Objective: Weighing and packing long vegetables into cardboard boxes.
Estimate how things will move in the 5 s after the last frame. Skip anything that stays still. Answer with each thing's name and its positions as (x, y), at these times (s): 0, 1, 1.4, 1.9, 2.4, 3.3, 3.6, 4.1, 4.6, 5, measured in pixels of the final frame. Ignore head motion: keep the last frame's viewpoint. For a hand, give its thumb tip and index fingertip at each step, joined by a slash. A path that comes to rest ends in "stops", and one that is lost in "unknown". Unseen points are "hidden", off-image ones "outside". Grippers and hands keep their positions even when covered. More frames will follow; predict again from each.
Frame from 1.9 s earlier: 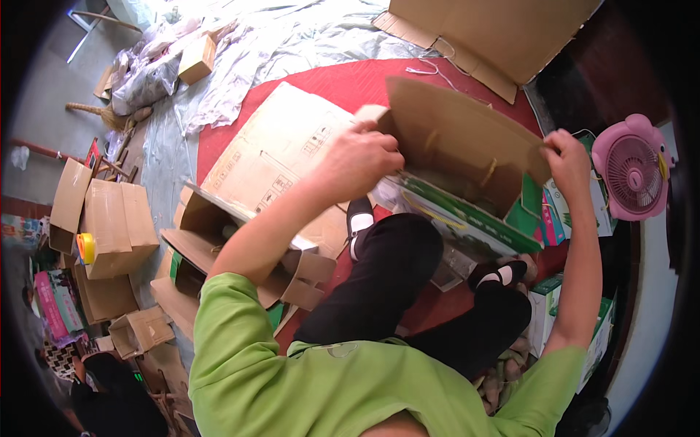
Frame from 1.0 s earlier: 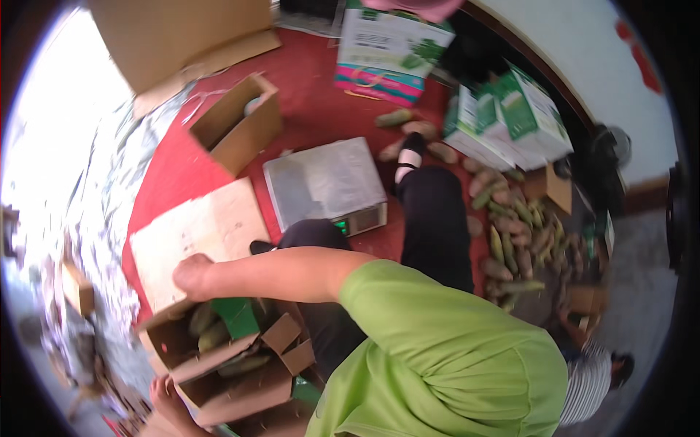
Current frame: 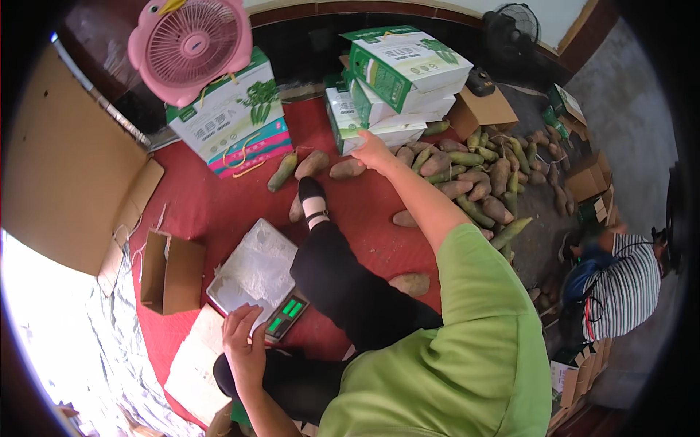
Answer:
green and white cardboard gift box: (410, 66) (410, 66) (405, 68) (405, 80) (430, 100) (309, 267) (271, 280) (317, 290) (270, 283) (275, 272)
left hand: (262, 328)/(259, 312) (262, 315)/(256, 301) (262, 313)/(260, 299) (267, 307)/(263, 294) (251, 318)/(250, 305) (189, 357)/(164, 366) (215, 359)/(207, 352) (238, 332)/(235, 325) (224, 339)/(219, 336) (229, 337)/(222, 334)
right hand: (351, 154)/(356, 134) (355, 108)/(370, 88) (342, 83)/(364, 71) (343, 103)/(359, 89) (397, 132)/(403, 125) (244, 280)/(244, 278) (247, 281)/(251, 282) (282, 243)/(271, 224) (424, 269)/(424, 255) (402, 298)/(392, 281)

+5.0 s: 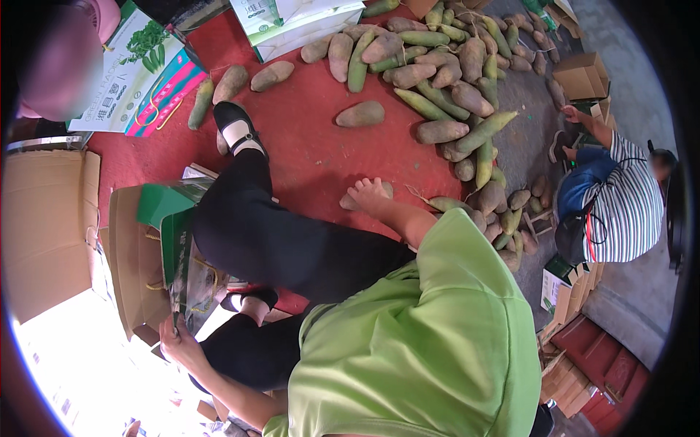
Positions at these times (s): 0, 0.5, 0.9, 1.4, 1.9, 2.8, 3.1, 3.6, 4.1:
plump brownish radish: (364, 196) (365, 186) (341, 125) (93, 214) (157, 290) hidden hidden hidden hidden
short reddish-brown radish: (360, 115) (360, 115) (360, 115) (360, 115) (360, 115) (360, 115) (360, 115) (358, 117) (363, 136)
left hand: (179, 317)/(173, 316) (180, 312)/(176, 309) (181, 316)/(178, 307) (191, 312)/(184, 302) (191, 311)/(186, 301) (191, 315)/(186, 304) (186, 313)/(182, 307) (181, 313)/(179, 310) (180, 315)/(174, 313)
right hand: (367, 210)/(352, 191) (368, 192)/(364, 170) (361, 122)/(347, 102) (137, 206)/(98, 130) (181, 273)/(161, 274) (172, 282)/(169, 275) (118, 190)/(112, 182) (364, 125)/(360, 109) (379, 162)/(370, 139)

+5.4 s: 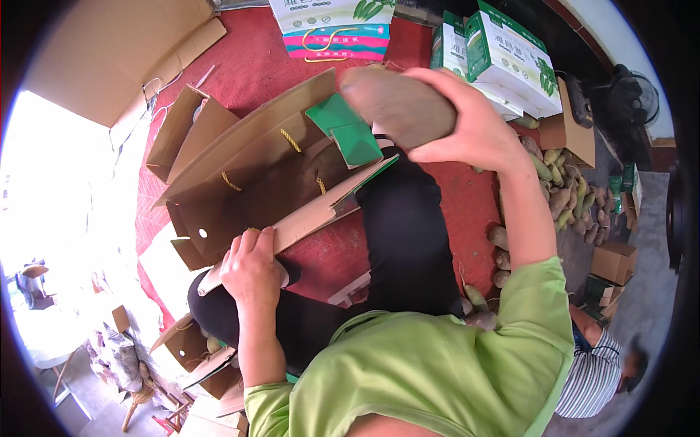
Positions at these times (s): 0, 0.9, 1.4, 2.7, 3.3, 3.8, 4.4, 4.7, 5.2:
green and white cardboard gift box: (273, 175) (265, 181) (277, 170) (266, 159) (280, 166) (268, 178) (255, 193) (257, 189) (278, 173)
short reddish-brown radish: (396, 107) hidden hidden hidden (290, 171) stops
oblong reddish-brown radish: (511, 241) (511, 241) (511, 241) (503, 237) (493, 241) (477, 142) (274, 182) (280, 204) (280, 204)
left hand: (266, 246)/(268, 231) (257, 241)/(261, 225) (250, 234)/(249, 223) (229, 236)/(224, 226) (252, 247)/(258, 226) (267, 246)/(267, 229) (278, 243)/(277, 237) (277, 241)/(277, 232) (254, 242)/(261, 224)
right hand: (420, 152)/(407, 79) (270, 176)/(261, 168) (430, 132)/(427, 122) (506, 246)/(519, 242) (496, 243)/(505, 240) (505, 154)/(503, 133) (271, 184)/(272, 153) (274, 185)/(269, 171) (441, 140)/(428, 122)

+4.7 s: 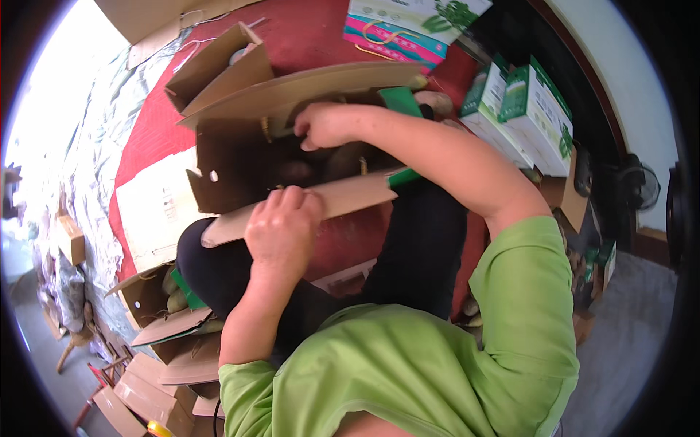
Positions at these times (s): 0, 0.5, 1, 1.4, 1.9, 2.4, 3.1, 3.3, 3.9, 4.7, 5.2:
green and white cardboard gift box: (301, 147) (323, 139) (317, 132) (311, 126) (305, 125) (319, 134) (314, 141) (311, 145) (303, 151) (326, 139) (329, 138)
small green radish with a thin root: (444, 316) (444, 316) (444, 316) (444, 322) (435, 315) (445, 294) (460, 256) (494, 201) (315, 107) hidden hidden
left hand: (305, 208)/(308, 199) (277, 202)/(290, 185) (269, 187)/(265, 177) (263, 186)/(258, 173) (255, 191)/(250, 181) (272, 200)/(283, 184) (301, 211)/(303, 196) (307, 218)/(310, 196) (310, 209)/(314, 192) (283, 189)/(290, 177) (278, 179)/(277, 168)
right hand: (306, 151)/(301, 136) (481, 163)/(471, 143) (451, 303)/(451, 301) (425, 304)/(427, 303) (410, 302)/(419, 297) (441, 300)/(443, 297) (481, 255)/(477, 254) (520, 206)/(515, 204) (337, 56)/(320, 55) (494, 244)/(492, 240) (438, 342)/(440, 343)

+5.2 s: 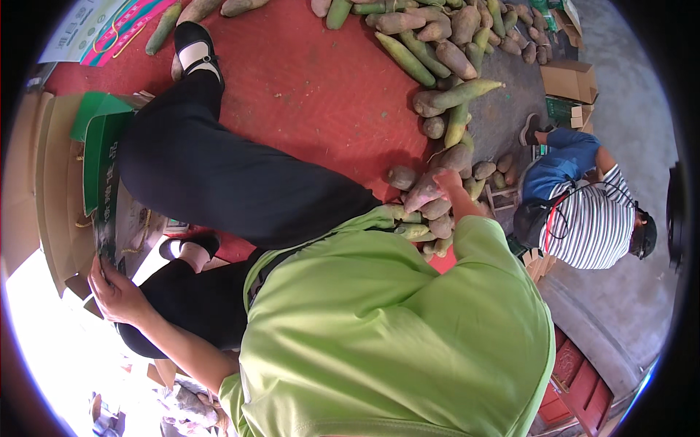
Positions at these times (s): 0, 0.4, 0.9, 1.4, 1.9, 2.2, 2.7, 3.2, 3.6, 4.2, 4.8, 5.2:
green and white cardboard gift box: (96, 191) (84, 206) (92, 212) (96, 210) (97, 211) (93, 217) (93, 217) (95, 209) (95, 216) (99, 214) (96, 198) (86, 210)
large purplish-brown radish: (456, 160) (456, 160) (448, 157) (374, 80) hidden (71, 219) (84, 200) (93, 183) stops
tapered purplish radish: (424, 191) (424, 191) (424, 191) (424, 191) (424, 191) (424, 191) (424, 191) (424, 191) (424, 191) (410, 174) (403, 167) (396, 163)
left hand: (102, 260)/(96, 254) (99, 272)/(93, 267) (109, 266)/(102, 257) (113, 262)/(105, 252) (111, 262)/(105, 253) (112, 260)/(105, 252) (112, 260)/(106, 253) (109, 261)/(103, 253) (99, 261)/(88, 263) (93, 271)/(85, 271) (89, 285)/(82, 280) (92, 294)/(82, 287)
right hand: (431, 183)/(434, 182) (424, 176)/(443, 183) (418, 172)/(447, 166) (376, 89)/(399, 50) unknown

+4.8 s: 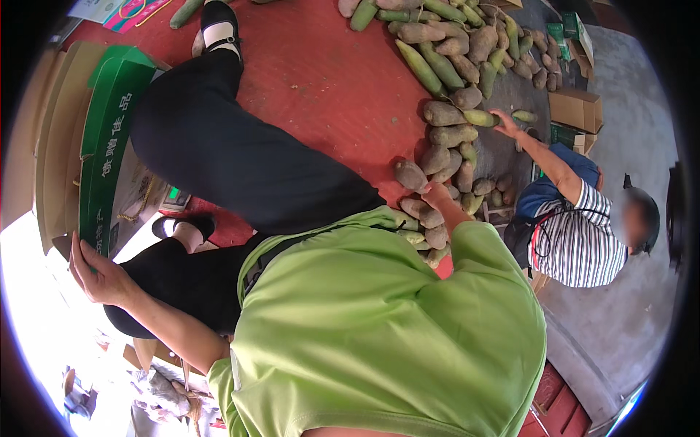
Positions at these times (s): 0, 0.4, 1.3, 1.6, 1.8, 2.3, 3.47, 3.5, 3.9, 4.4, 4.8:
green and white cardboard gift box: (104, 153) (92, 163) (104, 168) (103, 168) (101, 168) (95, 167) (94, 176) (95, 174) (98, 170) (96, 176) (98, 164)
tapered purplish radish: (411, 176) (405, 171) (411, 148) (413, 140) (397, 135) (339, 49) (103, 187) stops
left hand: (80, 239)/(75, 233) (82, 249)/(73, 240) (96, 253)/(80, 246) (92, 252)/(77, 247) (94, 254)/(80, 248) (105, 252)/(99, 254) (97, 252)/(83, 249) (96, 253)/(82, 250) unknown
right hand: (421, 197)/(425, 190) (414, 180)/(414, 160) (403, 184)/(402, 169) (394, 171)/(394, 153) (391, 160)/(386, 138) (363, 62)/(362, 18) (47, 138)/(43, 119) (42, 117)/(40, 100) (110, 28)/(112, 14) (113, 41)/(124, 21) (138, 25)/(149, 15)

